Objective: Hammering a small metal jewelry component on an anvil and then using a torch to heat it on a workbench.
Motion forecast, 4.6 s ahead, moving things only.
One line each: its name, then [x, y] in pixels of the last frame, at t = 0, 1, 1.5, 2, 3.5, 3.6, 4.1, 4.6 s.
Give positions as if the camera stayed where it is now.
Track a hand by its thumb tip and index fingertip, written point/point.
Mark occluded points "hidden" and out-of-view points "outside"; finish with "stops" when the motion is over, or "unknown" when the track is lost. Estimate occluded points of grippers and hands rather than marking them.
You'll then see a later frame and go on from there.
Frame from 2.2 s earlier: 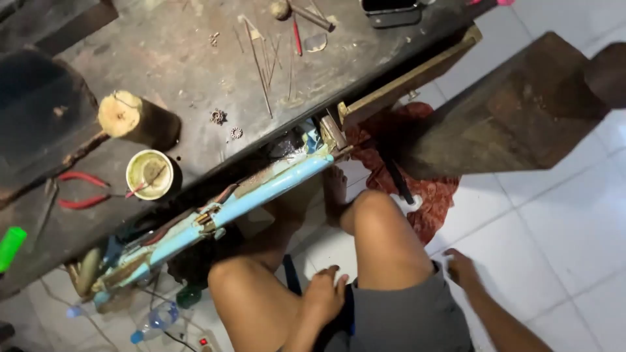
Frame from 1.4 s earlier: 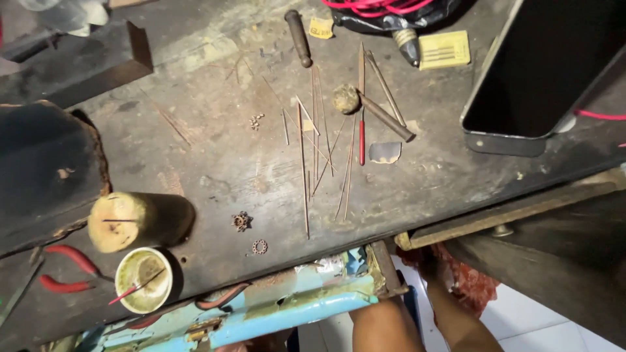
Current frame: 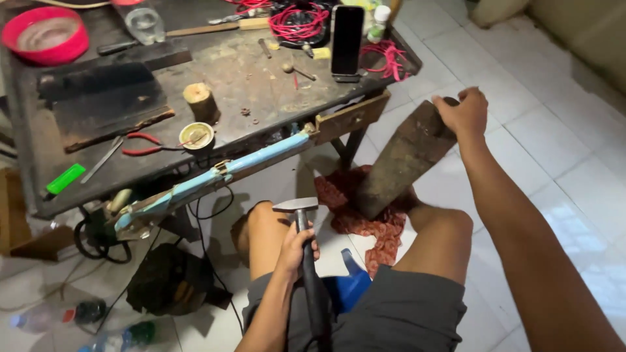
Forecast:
black-handled hammer: [306, 244] [278, 263] [235, 292] [209, 281] [241, 250] [253, 239] [270, 235] [264, 235]
round anvil on wooden block: [409, 154] [325, 190] [263, 215] [269, 218] [271, 199] stops
left hand: [313, 230]/[310, 225] [275, 232]/[280, 228] [229, 274]/[230, 273] [217, 286]/[218, 260] [255, 285]/[241, 265] [264, 273]/[250, 252] [279, 265]/[268, 251] [273, 267]/[268, 259]
right hand: [434, 101]/[460, 98] [310, 176]/[319, 161] [235, 204]/[247, 189] [246, 204]/[245, 191] [269, 223]/[263, 221] [272, 221]/[266, 219] [281, 216]/[272, 225] [278, 225]/[273, 221]

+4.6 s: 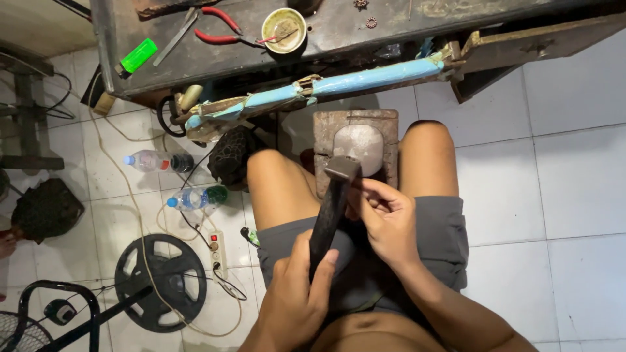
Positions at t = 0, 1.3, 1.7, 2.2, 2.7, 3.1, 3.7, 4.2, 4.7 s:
black-handled hammer: [333, 205] [324, 216] [321, 232] [334, 204] [338, 209] [337, 202] [335, 204] [334, 205] [344, 209]
right hand: [353, 193]/[349, 184] [349, 192]/[346, 190] [349, 194]/[349, 193] [351, 192]/[349, 191] [348, 199]/[351, 195] [352, 192]/[352, 196] [350, 190]/[351, 194] [352, 191]/[355, 202] [351, 198]/[353, 197]

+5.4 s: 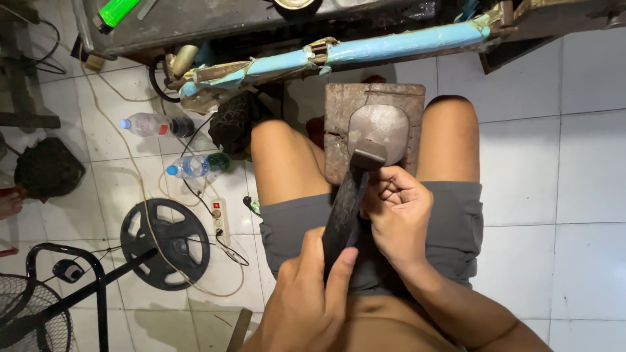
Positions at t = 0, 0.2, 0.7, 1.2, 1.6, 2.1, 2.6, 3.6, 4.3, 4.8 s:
black-handled hammer: [351, 196] [359, 207] [349, 193] [358, 209] [350, 198] [359, 205] [349, 198] [351, 203] [356, 200] [325, 213]
left hand: [348, 255]/[337, 234] [351, 272]/[336, 244] [347, 255]/[335, 231] [345, 254]/[333, 235] [347, 257]/[335, 238] [349, 274]/[336, 248] [344, 258]/[332, 238] [345, 266]/[332, 244] [348, 257]/[334, 234] [324, 241]/[316, 238]
right hand: [361, 186]/[365, 186] [365, 182]/[363, 177] [362, 180]/[365, 184] [363, 179]/[365, 185] [369, 188]/[371, 191] [367, 183]/[363, 181] [364, 180]/[369, 188] [367, 181]/[374, 188] [370, 182]/[373, 191] [366, 177]/[361, 173]

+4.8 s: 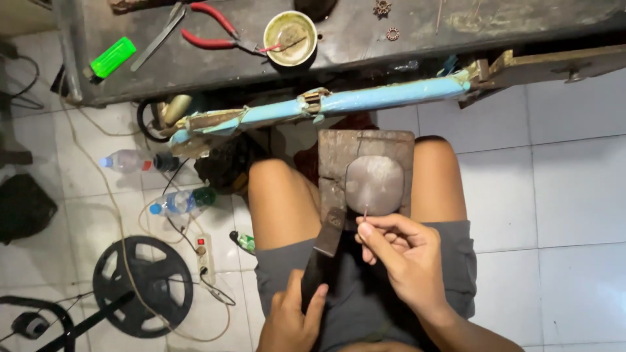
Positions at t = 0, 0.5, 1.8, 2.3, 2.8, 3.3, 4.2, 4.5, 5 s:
black-handled hammer: [321, 259] [322, 256] [362, 255] [359, 248] [356, 248] [371, 276] [362, 257] [356, 248] [324, 256]
left hand: [322, 289]/[312, 285] [321, 288]/[316, 273] [352, 335]/[327, 276] [346, 325]/[331, 267] [348, 315]/[335, 258] [350, 347]/[336, 287] [353, 327]/[336, 263] [348, 314]/[334, 256] [320, 284]/[319, 264]
right hand: [364, 228]/[359, 223] [366, 225]/[358, 219] [361, 232]/[357, 219] [365, 229]/[377, 252] [369, 230]/[358, 234] [367, 239]/[371, 246] [373, 231]/[358, 223] [373, 229]/[369, 237] [366, 229]/[361, 224]

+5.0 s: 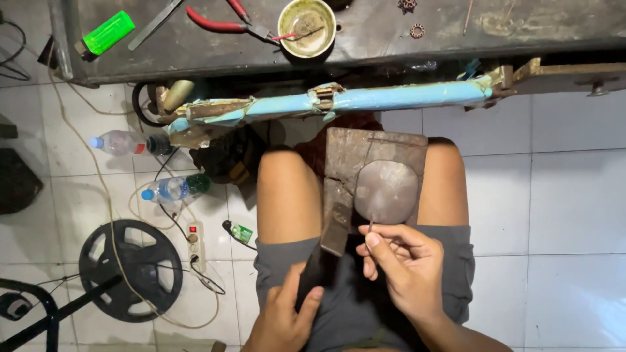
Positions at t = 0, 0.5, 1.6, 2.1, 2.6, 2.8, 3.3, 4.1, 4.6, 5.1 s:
black-handled hammer: [323, 259] [323, 257] [323, 248] [315, 263] [362, 256] [361, 261] [365, 264] [374, 272] [374, 313] [362, 267]
short thin metal rod: [371, 224] [372, 222] [375, 214] [381, 234] hidden hidden hidden hidden hidden hidden
left hand: [317, 288]/[317, 266] [317, 280]/[314, 268] [320, 281]/[319, 270] [309, 325]/[307, 275] [351, 319]/[338, 264] [370, 343]/[349, 279] unknown
right hand: [371, 236]/[365, 230] [373, 237]/[366, 231] [383, 241]/[415, 216] [373, 248]/[361, 236] [372, 244]/[363, 234] [368, 242]/[365, 247] [368, 241]/[361, 227] [364, 247]/[358, 235] [372, 244]/[366, 244] [371, 244]/[362, 231]

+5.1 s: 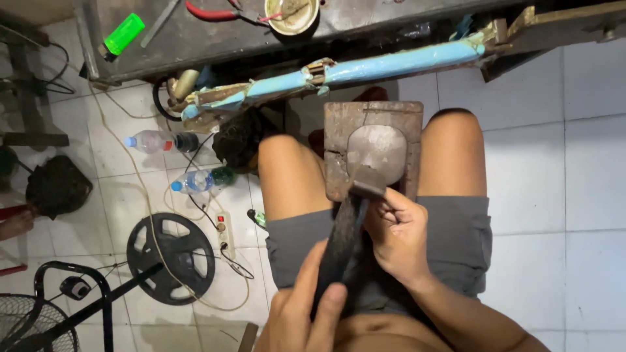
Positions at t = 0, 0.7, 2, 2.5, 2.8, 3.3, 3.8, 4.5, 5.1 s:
black-handled hammer: [349, 223] [353, 221] [359, 237] [357, 225] [363, 240] [348, 222] [362, 235] [350, 220] [349, 224]
left hand: [337, 314]/[333, 252] [337, 295]/[331, 242] [350, 299]/[347, 269] [341, 291]/[341, 235] [341, 301]/[337, 240] [340, 284]/[332, 236] [341, 303]/[336, 250] [342, 283]/[335, 233] [339, 285]/[332, 235]
right hand: [364, 206]/[356, 196] [362, 203]/[361, 204] [372, 201]/[365, 199] [371, 210]/[363, 199] [370, 211]/[376, 220] [362, 202]/[362, 202] [375, 209]/[378, 221] [371, 207]/[386, 226] [372, 211]/[387, 226]

